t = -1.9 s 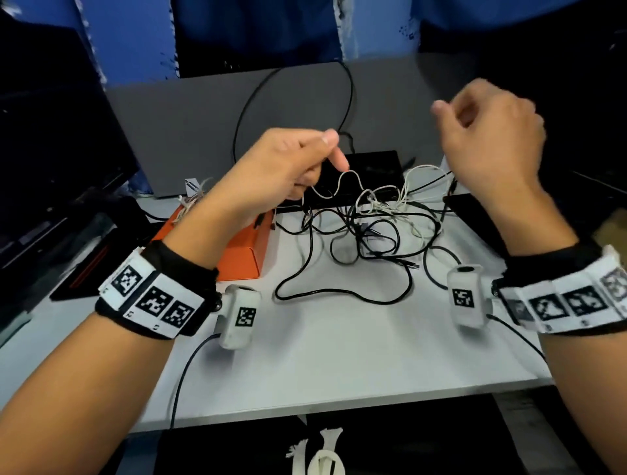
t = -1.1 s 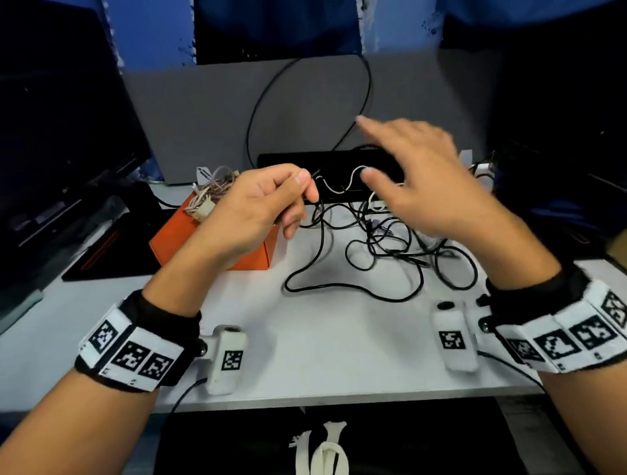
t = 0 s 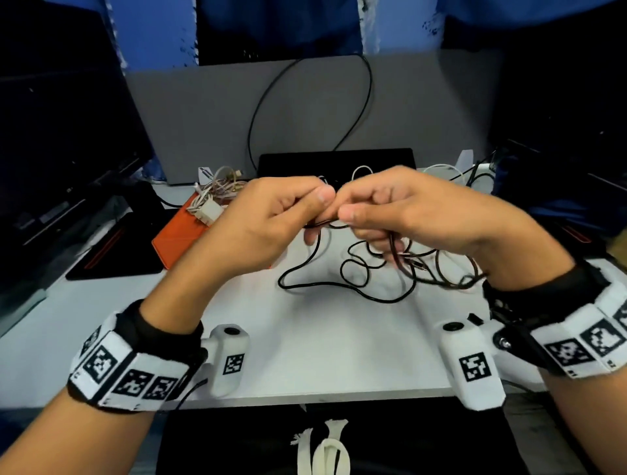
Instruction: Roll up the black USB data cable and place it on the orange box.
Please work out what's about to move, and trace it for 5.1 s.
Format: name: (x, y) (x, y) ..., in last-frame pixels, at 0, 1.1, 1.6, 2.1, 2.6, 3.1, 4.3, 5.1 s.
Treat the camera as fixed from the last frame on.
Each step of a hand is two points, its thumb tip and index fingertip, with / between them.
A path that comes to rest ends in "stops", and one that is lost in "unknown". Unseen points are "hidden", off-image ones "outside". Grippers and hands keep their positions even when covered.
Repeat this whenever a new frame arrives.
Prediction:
black USB data cable: (331, 223) (313, 146) (328, 202) (326, 174) (327, 180) (306, 173) (240, 142) (243, 139)
left hand: (325, 192)/(315, 227) (280, 151)/(300, 153) (321, 188)/(332, 212) (307, 178)/(325, 188) (304, 165)/(330, 181) (297, 161)/(328, 166) (230, 136)/(223, 126) (224, 122)/(237, 122)
right hand: (342, 217)/(330, 230) (362, 154)/(339, 159) (332, 211)/(341, 221) (346, 157)/(339, 191) (338, 158)/(341, 196) (318, 207)/(299, 212) (367, 175)/(373, 196) (339, 187)/(344, 127)

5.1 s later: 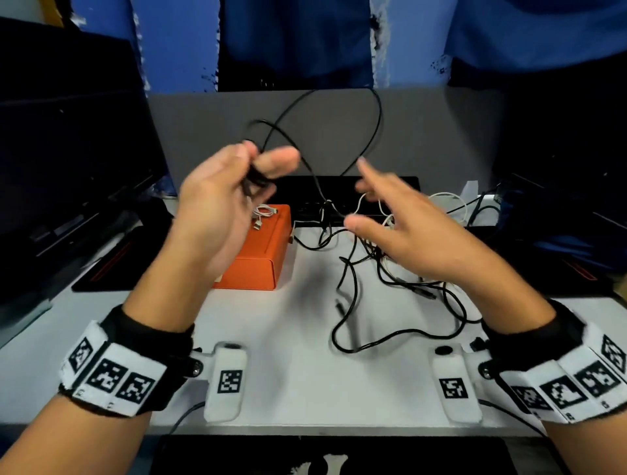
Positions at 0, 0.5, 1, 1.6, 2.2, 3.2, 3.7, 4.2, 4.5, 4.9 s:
black USB data cable: (260, 168) (298, 183) (342, 220) (331, 226) (328, 221) (327, 202) (299, 181) (339, 212) (348, 259) (336, 233)
left hand: (243, 151)/(256, 153) (284, 162)/(309, 166) (334, 211)/(328, 243) (326, 203)/(350, 233) (315, 195)/(321, 238) (318, 196)/(343, 223) (286, 168)/(307, 176) (340, 217)/(324, 229) (355, 268)/(330, 285) (321, 199)/(324, 230)
right hand: (350, 217)/(356, 160) (340, 202)/(312, 200) (339, 222)/(356, 226) (349, 197)/(357, 232) (340, 203)/(336, 231) (361, 188)/(357, 209) (323, 248)/(316, 248) (333, 277)/(345, 298) (363, 288)/(372, 301) (340, 206)/(332, 231)

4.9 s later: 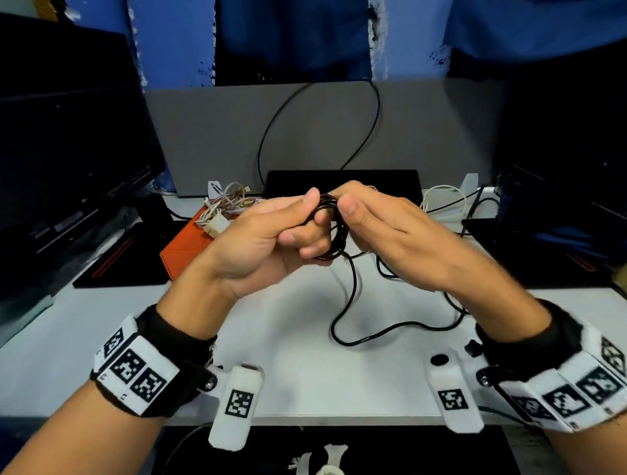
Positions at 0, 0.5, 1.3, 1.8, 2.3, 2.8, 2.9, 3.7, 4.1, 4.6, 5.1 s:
black USB data cable: (333, 225) (336, 227) (343, 227) (340, 220) (336, 222) (338, 235) (343, 233) (337, 256) (345, 224) (328, 206) (335, 198)
left hand: (318, 192)/(321, 222) (332, 186)/(352, 212) (337, 198)/(339, 228) (320, 187)/(312, 217) (321, 215)/(328, 216) (348, 215)/(336, 212) (351, 211)/(339, 210) (331, 235)/(336, 245) (352, 218)/(366, 211) (315, 190)/(331, 193) (319, 186)/(337, 184)
right hand: (337, 197)/(329, 224) (350, 179)/(353, 215) (339, 182)/(348, 223) (340, 194)/(367, 225) (338, 206)/(360, 215) (337, 198)/(344, 238) (343, 193)/(356, 235) (325, 217)/(347, 255) (338, 191)/(365, 234) (360, 195)/(351, 201) (349, 190)/(338, 195)

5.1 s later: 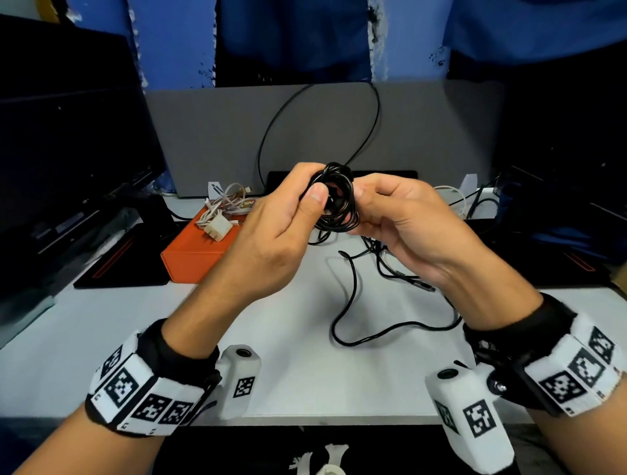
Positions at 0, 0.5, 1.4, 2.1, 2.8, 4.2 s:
black USB data cable: (336, 199) (332, 196) (337, 197) (327, 194) (352, 181) (322, 204)
left hand: (320, 186)/(338, 185) (316, 181)/(336, 185) (322, 190)/(331, 189) (309, 177)/(325, 197) (303, 167)/(305, 180) (308, 202)/(314, 187)
right hand: (350, 191)/(339, 195) (349, 183)/(329, 191) (315, 217)/(316, 220) (359, 173)/(351, 200) (372, 181)/(376, 203) (347, 204)/(348, 210)

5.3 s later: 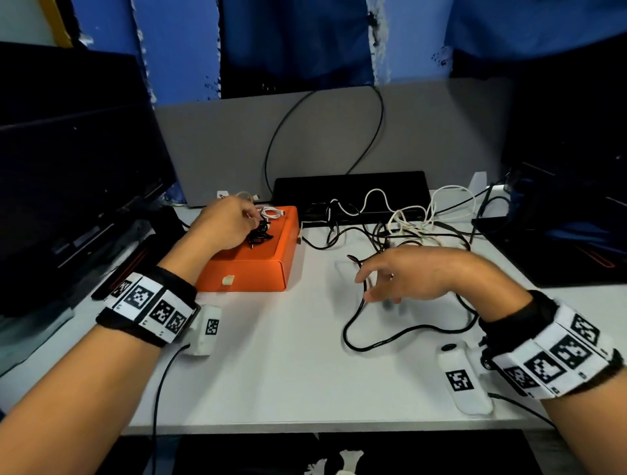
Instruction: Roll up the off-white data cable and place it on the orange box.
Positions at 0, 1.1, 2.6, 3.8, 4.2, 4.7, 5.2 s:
off-white data cable: (416, 220) (416, 220) (416, 220) (469, 262) (446, 179) (412, 166) (372, 133)
long black cable: (404, 331) (324, 184) (365, 327) stops
bright white cable: (370, 196) (370, 196) (343, 152) (376, 290) (363, 275) stops
left hand: (257, 218)/(261, 219) (297, 160)/(304, 165) (254, 89)/(276, 104) (406, 311)/(406, 279) (440, 173)/(439, 182) (350, 171)/(359, 190) (225, 145)/(240, 177)
right hand: (360, 298)/(354, 286) (399, 243)/(406, 259) (448, 218)/(458, 228) (458, 275)/(458, 275) (452, 151)/(452, 156) (420, 156)/(429, 162) (515, 80)/(514, 80)

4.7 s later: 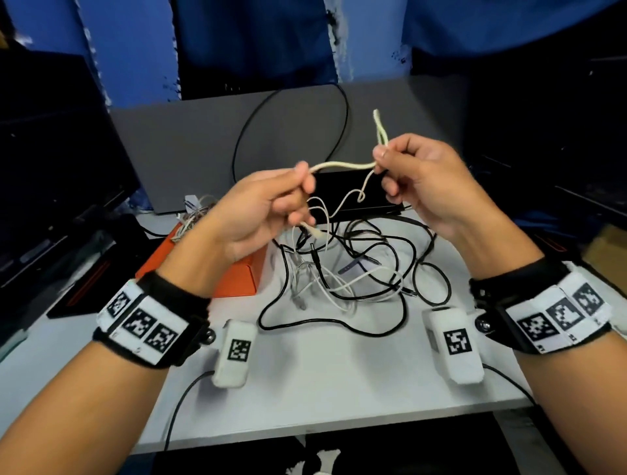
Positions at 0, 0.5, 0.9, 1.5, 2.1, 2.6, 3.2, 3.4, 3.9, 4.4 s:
off-white data cable: (362, 165) (319, 132) (294, 152) (298, 206) (288, 238) (293, 217) (252, 182) (261, 205) (291, 216) (298, 211)
left hand: (307, 171)/(316, 190) (174, 149)/(192, 181) (149, 150)/(164, 179) (285, 201)/(293, 231) (291, 208)/(314, 206) (286, 215)/(306, 236) (227, 161)/(269, 155) (250, 174)/(282, 166) (285, 205)/(305, 229) (277, 193)/(298, 220)
right hand: (376, 154)/(384, 160) (457, 78)/(454, 77) (437, 144)/(412, 155) (307, 218)/(291, 214) (290, 280)/(315, 292) (303, 199)/(300, 231) (314, 201)/(290, 196) (287, 268)/(306, 286) (300, 196)/(294, 228) (306, 182)/(306, 222)

